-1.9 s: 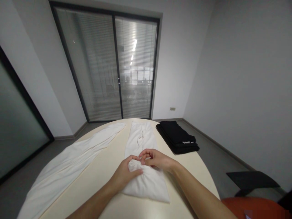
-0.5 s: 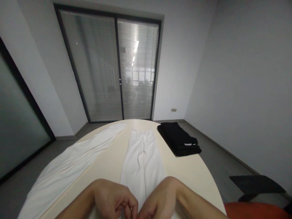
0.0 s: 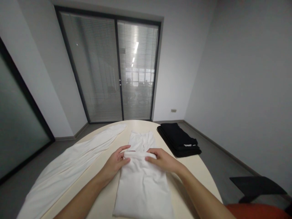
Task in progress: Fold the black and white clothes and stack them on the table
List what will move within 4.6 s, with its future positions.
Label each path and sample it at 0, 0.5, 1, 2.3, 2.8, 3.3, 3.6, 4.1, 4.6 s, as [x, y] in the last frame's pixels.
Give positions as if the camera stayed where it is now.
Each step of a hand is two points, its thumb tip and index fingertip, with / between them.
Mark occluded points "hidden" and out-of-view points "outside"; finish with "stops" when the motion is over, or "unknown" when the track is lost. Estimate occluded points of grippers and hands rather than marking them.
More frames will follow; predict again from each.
white T-shirt: [142, 176] [143, 185] [142, 181] stops
left hand: [132, 159]/[131, 147] [128, 184]/[133, 170] [131, 154]/[130, 149] [130, 160]/[127, 147] [126, 160]/[128, 152] [136, 174]/[138, 158] [135, 181]/[138, 161] [126, 156]/[124, 145] [128, 153]/[127, 145]
right hand: [146, 158]/[146, 160] [148, 181]/[149, 181] [147, 151]/[146, 152] [152, 149]/[152, 144] [156, 152]/[155, 143] [157, 159]/[152, 148] [145, 161]/[144, 150] [151, 149]/[150, 143] [151, 149]/[151, 141]

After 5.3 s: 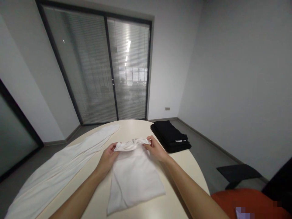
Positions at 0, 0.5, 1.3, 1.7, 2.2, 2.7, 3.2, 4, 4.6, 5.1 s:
white T-shirt: [135, 175] [135, 178] [135, 184] [133, 169] [133, 170] [131, 166] [134, 164] [135, 163] [139, 156] [162, 124]
left hand: [122, 150]/[121, 144] [122, 161]/[123, 150] [114, 209]/[120, 189] [117, 182]/[125, 173] [119, 179]/[122, 174] [122, 185]/[126, 183] [127, 174]/[130, 164] [128, 165]/[125, 151] [125, 162]/[122, 151] [125, 163]/[123, 151]
right hand: [144, 144]/[147, 141] [150, 159]/[146, 153] [159, 189]/[153, 180] [152, 174]/[149, 169] [154, 181]/[152, 174] [139, 173]/[139, 163] [147, 164]/[141, 155] [143, 156]/[146, 156] [142, 141]/[142, 136] [160, 114]/[160, 110]

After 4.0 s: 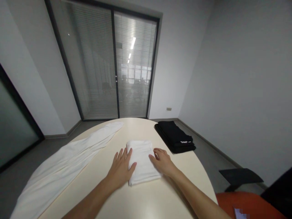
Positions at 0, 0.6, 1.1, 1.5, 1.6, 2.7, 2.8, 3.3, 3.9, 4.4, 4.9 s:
white T-shirt: [143, 162] [146, 155] [169, 124] [174, 128] [174, 128] [177, 130] stops
white T-shirt: [63, 164] [63, 164] [63, 164] [63, 164] [63, 164] [69, 168] [73, 167] [85, 174] [86, 177] [91, 176] [94, 176]
left hand: [135, 163]/[132, 149] [133, 160]/[129, 149] [132, 161]/[129, 149] [132, 161]/[130, 149] [132, 161]/[129, 149] [102, 148]/[101, 141] [105, 149]/[108, 142] [124, 157]/[131, 155] [135, 164]/[140, 164] [138, 166]/[141, 150] [139, 162]/[134, 146]
right hand: [150, 155]/[152, 155] [149, 140]/[148, 135] [168, 114]/[167, 110] [178, 122]/[176, 116] unknown

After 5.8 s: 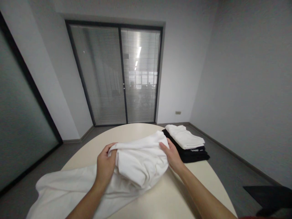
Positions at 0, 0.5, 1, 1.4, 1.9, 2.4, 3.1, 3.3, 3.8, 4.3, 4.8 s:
white T-shirt: [112, 181] [108, 183] [102, 184] [99, 184] [103, 182] [106, 179] [123, 177] [132, 180] [142, 180] [131, 161] [131, 165]
left hand: [116, 148]/[117, 145] [157, 211]/[165, 203] [143, 174]/[142, 164] [131, 166]/[127, 154] [118, 157]/[114, 156] [137, 173]/[143, 165] [140, 181]/[142, 175] [151, 204]/[155, 201] [144, 179]/[146, 166] unknown
right hand: [160, 142]/[159, 140] [163, 142]/[161, 140] [156, 146]/[154, 150] [150, 159]/[151, 164] [155, 151]/[155, 142] [152, 149]/[147, 150] [158, 152]/[155, 150] [153, 157]/[153, 156] unknown

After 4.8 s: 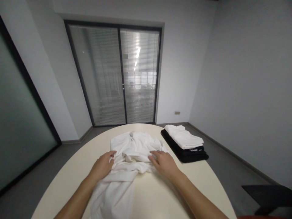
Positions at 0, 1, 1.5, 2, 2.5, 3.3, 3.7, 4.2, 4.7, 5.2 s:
white T-shirt: [130, 165] [129, 162] [129, 161] [132, 152] [133, 150] [133, 159] [134, 156] [137, 149] [134, 168] [134, 168]
left hand: [112, 159]/[115, 152] [121, 165]/[124, 162] [116, 153]/[118, 160] [111, 151]/[109, 152] [137, 179]/[138, 154] [123, 170]/[127, 161] [122, 178]/[130, 162] [112, 148]/[113, 148] [105, 145]/[107, 151] [115, 176]/[115, 157]
right hand: [151, 156]/[151, 153] [152, 156]/[148, 154] [162, 153]/[160, 153] [164, 154]/[156, 148] [155, 154]/[149, 144] [156, 157]/[161, 160] [169, 139]/[172, 145] [175, 135]/[177, 142] [161, 158]/[160, 163] [147, 172]/[148, 155]

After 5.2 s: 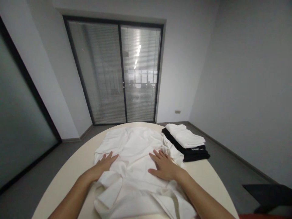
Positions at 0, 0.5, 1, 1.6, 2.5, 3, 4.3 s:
white T-shirt: [136, 167] [131, 157] [129, 164] [137, 178] [130, 177] [127, 170] [126, 163]
left hand: [117, 175]/[117, 156] [114, 162]/[112, 149] [113, 185]/[117, 179] [112, 171]/[110, 164] [138, 164]/[136, 152] unknown
right hand: [149, 172]/[150, 154] [145, 156]/[145, 145] [160, 199]/[155, 184] [173, 187]/[170, 176] [156, 166]/[153, 161] [166, 131]/[164, 128] [146, 130]/[147, 126]

